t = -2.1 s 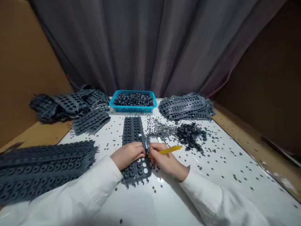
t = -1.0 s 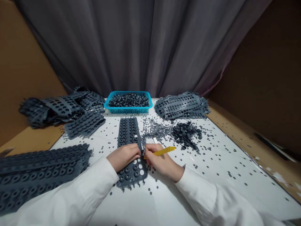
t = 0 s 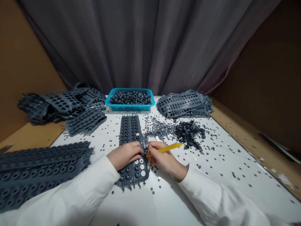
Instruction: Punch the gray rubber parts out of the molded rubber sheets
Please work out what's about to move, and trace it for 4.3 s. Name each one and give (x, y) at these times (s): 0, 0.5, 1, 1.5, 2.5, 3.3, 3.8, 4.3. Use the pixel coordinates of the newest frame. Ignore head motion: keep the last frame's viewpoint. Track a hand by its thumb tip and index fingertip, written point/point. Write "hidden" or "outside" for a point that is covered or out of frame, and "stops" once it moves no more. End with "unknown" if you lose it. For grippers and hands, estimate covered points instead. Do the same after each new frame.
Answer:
left hand: (141, 155)/(143, 155) (143, 155)/(142, 158) (142, 152)/(142, 156) (142, 151)/(142, 155) (138, 140)/(138, 141) (129, 133)/(134, 135) (125, 83)/(126, 86) (127, 79)/(128, 79)

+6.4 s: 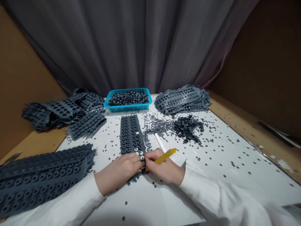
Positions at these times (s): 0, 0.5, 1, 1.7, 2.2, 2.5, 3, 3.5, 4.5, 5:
yellow pen-shaped punch tool: (162, 158) (162, 158) (162, 159) (163, 159) (164, 156) (162, 155) (160, 155) (160, 155) (163, 140) (161, 142)
left hand: (140, 169)/(139, 172) (140, 165)/(140, 170) (139, 162)/(139, 166) (138, 164)/(139, 167) (136, 162)/(140, 165) (137, 165)/(141, 163) (136, 163)/(138, 167) (138, 163)/(136, 167) (136, 137)/(135, 142) (139, 150)/(142, 148)
right hand: (148, 163)/(153, 169) (149, 163)/(154, 170) (148, 163)/(153, 170) (148, 163)/(153, 169) (149, 160)/(151, 166) (148, 158)/(150, 164) (147, 158)/(151, 165) (147, 158)/(151, 164) (149, 142)/(150, 148) (149, 143)/(151, 149)

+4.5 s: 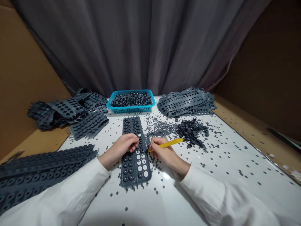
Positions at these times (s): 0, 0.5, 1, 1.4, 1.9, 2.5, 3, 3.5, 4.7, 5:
yellow pen-shaped punch tool: (166, 144) (164, 146) (163, 144) (163, 144) (162, 136) (160, 136) (163, 138) (163, 138) (160, 137) (160, 137)
left hand: (139, 140)/(137, 144) (141, 153)/(144, 151) (143, 151)/(144, 155) (136, 135)/(136, 137) (136, 139)/(141, 140) (141, 146)/(145, 150) (141, 147)/(145, 149) (141, 148)/(145, 148) (142, 135)/(142, 138) (137, 125)/(137, 125)
right hand: (152, 146)/(152, 151) (151, 147)/(154, 153) (151, 146)/(154, 152) (151, 146)/(152, 153) (149, 140)/(149, 144) stops

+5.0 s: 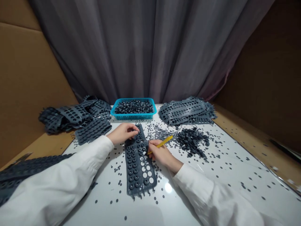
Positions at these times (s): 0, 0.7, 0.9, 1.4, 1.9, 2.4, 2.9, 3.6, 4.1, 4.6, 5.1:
left hand: (138, 132)/(139, 132) (140, 149)/(142, 150) (141, 155)/(144, 154) (142, 153)/(141, 157) (132, 116)/(132, 116) (135, 99)/(134, 97) (133, 115)/(133, 111) (141, 148)/(146, 147) (144, 151)/(145, 151) (145, 147)/(146, 150) (146, 137)/(144, 140)
right hand: (150, 148)/(151, 153) (149, 149)/(149, 155) (148, 149)/(149, 155) (148, 149)/(149, 156) (148, 149)/(148, 156) (153, 145)/(151, 148) (152, 146)/(150, 149) (153, 144)/(157, 145) (150, 146)/(155, 146) (152, 146)/(156, 147) (154, 142)/(156, 144)

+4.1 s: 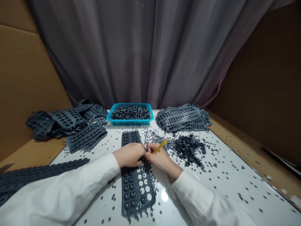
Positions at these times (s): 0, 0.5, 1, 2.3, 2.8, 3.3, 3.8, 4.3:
yellow pen-shaped punch tool: (157, 150) (159, 150) (162, 149) (161, 148) (160, 148) (168, 194) (154, 203) (160, 217)
gray molded rubber sheet: (135, 169) (137, 169) (138, 170) (138, 170) (140, 167) (136, 168) (136, 169) (133, 178)
left hand: (140, 160)/(141, 159) (141, 155)/(142, 159) (143, 145)/(141, 148) (142, 156)/(143, 158) (140, 140)/(140, 141) (137, 142)/(138, 148) (125, 149)/(127, 148) (131, 154)/(132, 152)
right hand: (147, 154)/(152, 155) (149, 154)/(153, 156) (151, 150)/(153, 152) (150, 150)/(153, 152) (150, 152)/(153, 153) (146, 178)/(149, 180) (148, 205)/(148, 196) (139, 193)/(134, 191)

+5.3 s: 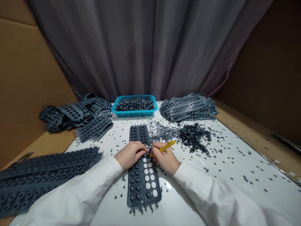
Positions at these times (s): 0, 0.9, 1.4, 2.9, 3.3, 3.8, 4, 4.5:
yellow pen-shaped punch tool: (164, 148) (165, 149) (168, 148) (163, 144) (164, 144) (162, 145) (166, 147) (163, 141)
left hand: (145, 151)/(148, 153) (147, 155)/(145, 156) (141, 138)/(142, 140) (146, 151)/(146, 154) (144, 151)/(146, 153) (143, 135)/(143, 135) (144, 138)/(143, 139) (138, 134)/(140, 138)
right hand: (154, 149)/(156, 157) (155, 149)/(155, 157) (156, 148)/(153, 153) (154, 144)/(154, 151) (154, 145)/(153, 151) (153, 145)/(153, 153) (154, 146)/(153, 151) (153, 141)/(151, 145)

